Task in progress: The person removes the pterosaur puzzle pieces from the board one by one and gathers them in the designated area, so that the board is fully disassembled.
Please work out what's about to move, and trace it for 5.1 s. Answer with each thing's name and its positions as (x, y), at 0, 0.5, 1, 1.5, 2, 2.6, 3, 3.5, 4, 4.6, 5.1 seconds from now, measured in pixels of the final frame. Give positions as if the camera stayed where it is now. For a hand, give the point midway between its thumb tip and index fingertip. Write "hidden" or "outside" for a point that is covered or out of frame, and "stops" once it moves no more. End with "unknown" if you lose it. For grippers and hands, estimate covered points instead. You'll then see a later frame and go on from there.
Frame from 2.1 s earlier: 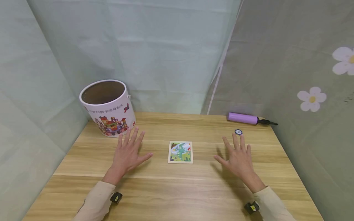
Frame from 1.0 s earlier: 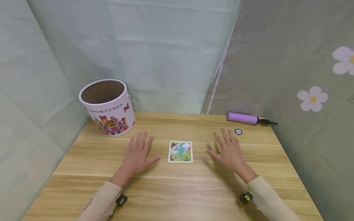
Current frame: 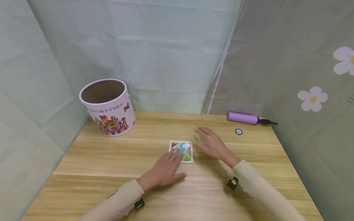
dark green and white corner puzzle piece: (174, 145) (174, 145) (174, 145) (174, 145) (174, 145) (174, 145) (174, 144) (174, 145) (177, 141) (196, 140) (205, 143)
right hand: (188, 137) (179, 138) (172, 140) (168, 143) (167, 145) (167, 145) (167, 145) (167, 144) (172, 136) (190, 135) (199, 139)

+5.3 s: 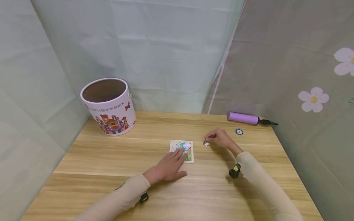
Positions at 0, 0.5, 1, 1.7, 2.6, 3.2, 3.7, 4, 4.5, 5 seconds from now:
right hand: (200, 140) (200, 140) (196, 137) (179, 138) (172, 143) (171, 145) (172, 144) stops

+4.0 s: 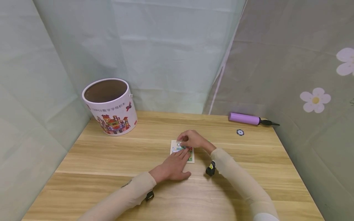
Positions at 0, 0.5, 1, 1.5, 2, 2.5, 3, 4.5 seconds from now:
teal and white edge puzzle piece: (181, 145) (181, 146) (182, 145) (182, 145) (185, 143) (201, 140) (214, 142) (218, 144)
right hand: (173, 143) (173, 143) (174, 142) (174, 142) (178, 138) (194, 136) (207, 138) (205, 137)

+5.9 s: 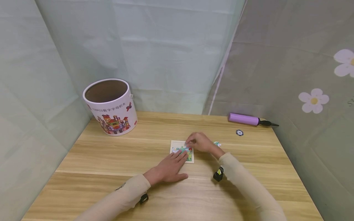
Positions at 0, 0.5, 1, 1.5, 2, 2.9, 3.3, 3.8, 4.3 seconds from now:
white corner puzzle piece with red spot: (189, 146) (188, 147) (189, 145) (190, 145) (200, 143) (224, 144) stops
right hand: (180, 145) (179, 148) (181, 144) (182, 142) (193, 140) (218, 141) (220, 142) (219, 142) (215, 138)

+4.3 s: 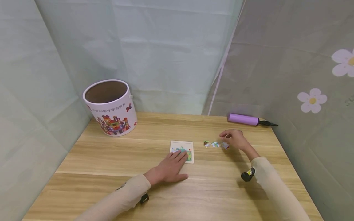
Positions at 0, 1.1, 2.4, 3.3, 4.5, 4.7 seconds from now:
pale blue and white edge puzzle piece: (175, 150) (175, 150) (175, 151) (176, 148) (207, 150) (208, 152)
right hand: (215, 138) (178, 145) (167, 150) (168, 145) (199, 147) (199, 149)

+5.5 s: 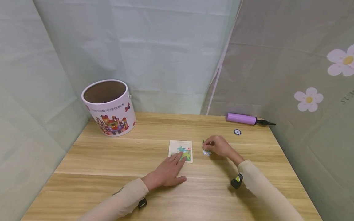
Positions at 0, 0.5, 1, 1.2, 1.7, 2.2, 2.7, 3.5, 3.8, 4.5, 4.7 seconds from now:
teal pterosaur body puzzle piece: (181, 150) (181, 150) (181, 150) (181, 150) (181, 150) (181, 151) (181, 151) (181, 151) (180, 150) (194, 146) (200, 147)
right hand: (198, 147) (190, 146) (179, 146) (175, 147) (174, 148) (174, 149) (174, 149) (175, 148) (175, 147) (189, 141) (195, 142)

